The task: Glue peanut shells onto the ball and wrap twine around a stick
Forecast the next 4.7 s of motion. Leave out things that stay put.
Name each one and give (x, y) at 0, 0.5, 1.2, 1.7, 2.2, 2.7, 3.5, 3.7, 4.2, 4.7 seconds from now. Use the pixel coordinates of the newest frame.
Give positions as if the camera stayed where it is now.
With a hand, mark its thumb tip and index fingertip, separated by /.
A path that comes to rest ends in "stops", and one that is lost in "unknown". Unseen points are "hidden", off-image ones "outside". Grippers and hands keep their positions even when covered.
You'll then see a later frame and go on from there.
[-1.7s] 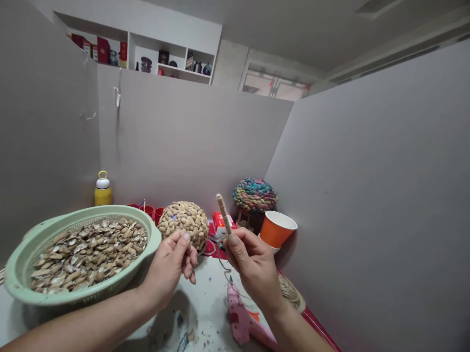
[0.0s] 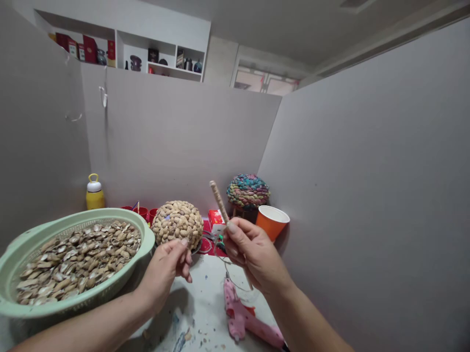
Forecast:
twine-wrapped wooden stick: (229, 227) (205, 238) (202, 245) (204, 248) (200, 248) (198, 249) (199, 254) (202, 256) (203, 256) (192, 238)
jute twine strand: (207, 238) (201, 262) (199, 267) (195, 254) (196, 253) (192, 252) (191, 252) (192, 252) (195, 251) (189, 256)
left hand: (191, 241)/(188, 260) (200, 247)/(201, 245) (199, 246)/(196, 246) (194, 249)/(199, 249) (198, 247)/(195, 261) (193, 243)/(196, 244) (187, 245)/(194, 241) (188, 247)/(195, 243) (191, 247)/(199, 236) (181, 232)/(185, 230)
right hand: (228, 223)/(231, 240) (205, 238)/(207, 255) (204, 245)/(204, 258) (205, 245)/(201, 259) (202, 248)/(198, 265) (198, 257)/(200, 272) (207, 260)/(201, 284) (208, 260)/(203, 288) (207, 255)/(206, 287) (192, 254)/(201, 263)

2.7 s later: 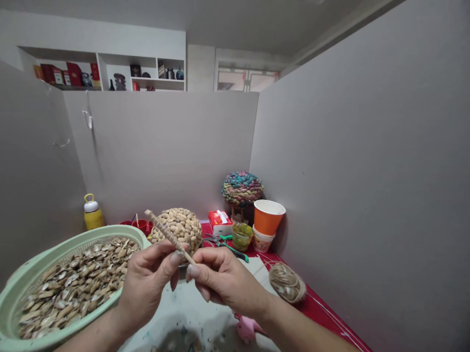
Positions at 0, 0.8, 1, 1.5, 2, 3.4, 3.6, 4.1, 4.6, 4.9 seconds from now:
twine-wrapped wooden stick: (189, 258) (190, 263) (192, 265) (194, 265) (182, 248) (178, 248) (180, 248) (181, 250) (175, 243) (173, 242)
left hand: (182, 253)/(187, 253) (177, 255)/(186, 250) (179, 257)/(186, 252) (182, 257)/(189, 245) (171, 244)/(175, 241) (165, 244)/(171, 235) (166, 245)/(171, 237) (167, 245)/(174, 237) (164, 241)/(167, 235) (164, 243)/(169, 234)
right hand: (187, 266)/(194, 281) (195, 269)/(194, 293) (196, 268)/(196, 297) (197, 263)/(198, 296) (183, 264)/(195, 272) (186, 265)/(189, 286) (188, 262)/(189, 286) (195, 264)/(194, 299) (184, 267)/(191, 272) (187, 259)/(193, 277)

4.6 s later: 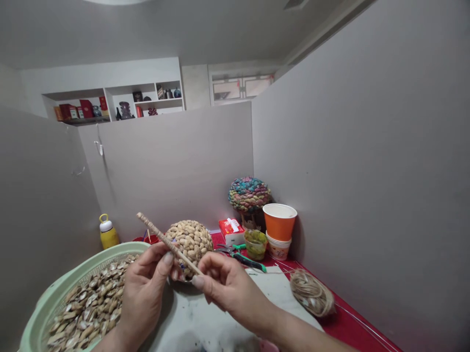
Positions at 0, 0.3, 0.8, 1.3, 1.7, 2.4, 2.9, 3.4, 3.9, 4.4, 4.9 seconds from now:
twine-wrapped wooden stick: (182, 257) (180, 256) (181, 256) (183, 261) (179, 256) (182, 260) (181, 261) (178, 251) (179, 256) (181, 257) (175, 250)
jute twine strand: (185, 281) (187, 281) (188, 281) (190, 281) (189, 282) (191, 280) (191, 281) (190, 282) (191, 282) (192, 282) (197, 284)
right hand: (191, 280)/(201, 285) (194, 272)/(203, 291) (199, 270)/(201, 295) (201, 272)/(205, 304) (193, 277)/(201, 289) (202, 276)/(202, 303) (200, 279)/(201, 305) (196, 273)/(205, 288) (201, 272)/(203, 296) (200, 270)/(203, 299) (200, 266)/(208, 279)

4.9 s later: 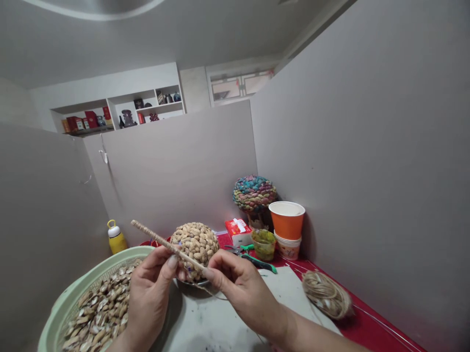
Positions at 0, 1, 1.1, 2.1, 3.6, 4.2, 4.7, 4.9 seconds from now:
right hand: (204, 269)/(213, 281) (198, 275)/(208, 287) (199, 274)/(209, 291) (200, 274)/(208, 291) (205, 271)/(209, 296) (205, 265)/(209, 285) (205, 268)/(212, 294) (201, 272)/(210, 282)

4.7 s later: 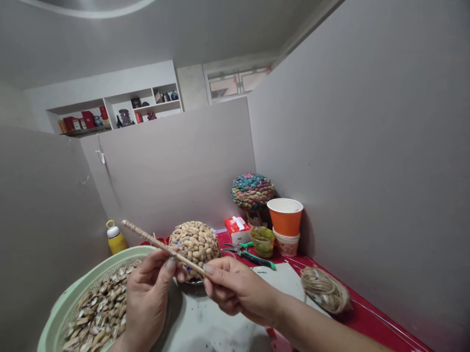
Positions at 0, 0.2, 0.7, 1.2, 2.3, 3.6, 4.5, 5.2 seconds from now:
right hand: (203, 267)/(211, 293) (200, 271)/(208, 281) (205, 265)/(209, 290) (201, 270)/(208, 279) (203, 267)/(209, 286) (203, 269)/(215, 294) (210, 246)/(204, 279) (205, 261)/(212, 281)

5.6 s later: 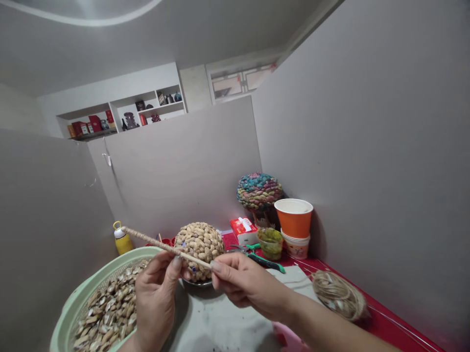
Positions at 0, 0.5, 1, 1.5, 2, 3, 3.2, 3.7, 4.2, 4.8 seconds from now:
right hand: (210, 262)/(217, 283) (210, 265)/(219, 280) (212, 261)/(221, 288) (208, 269)/(219, 286) (211, 268)/(221, 299) (209, 270)/(219, 292) (208, 272)/(217, 288) (211, 269)/(224, 298) (209, 271)/(217, 277) (212, 268)/(222, 293)

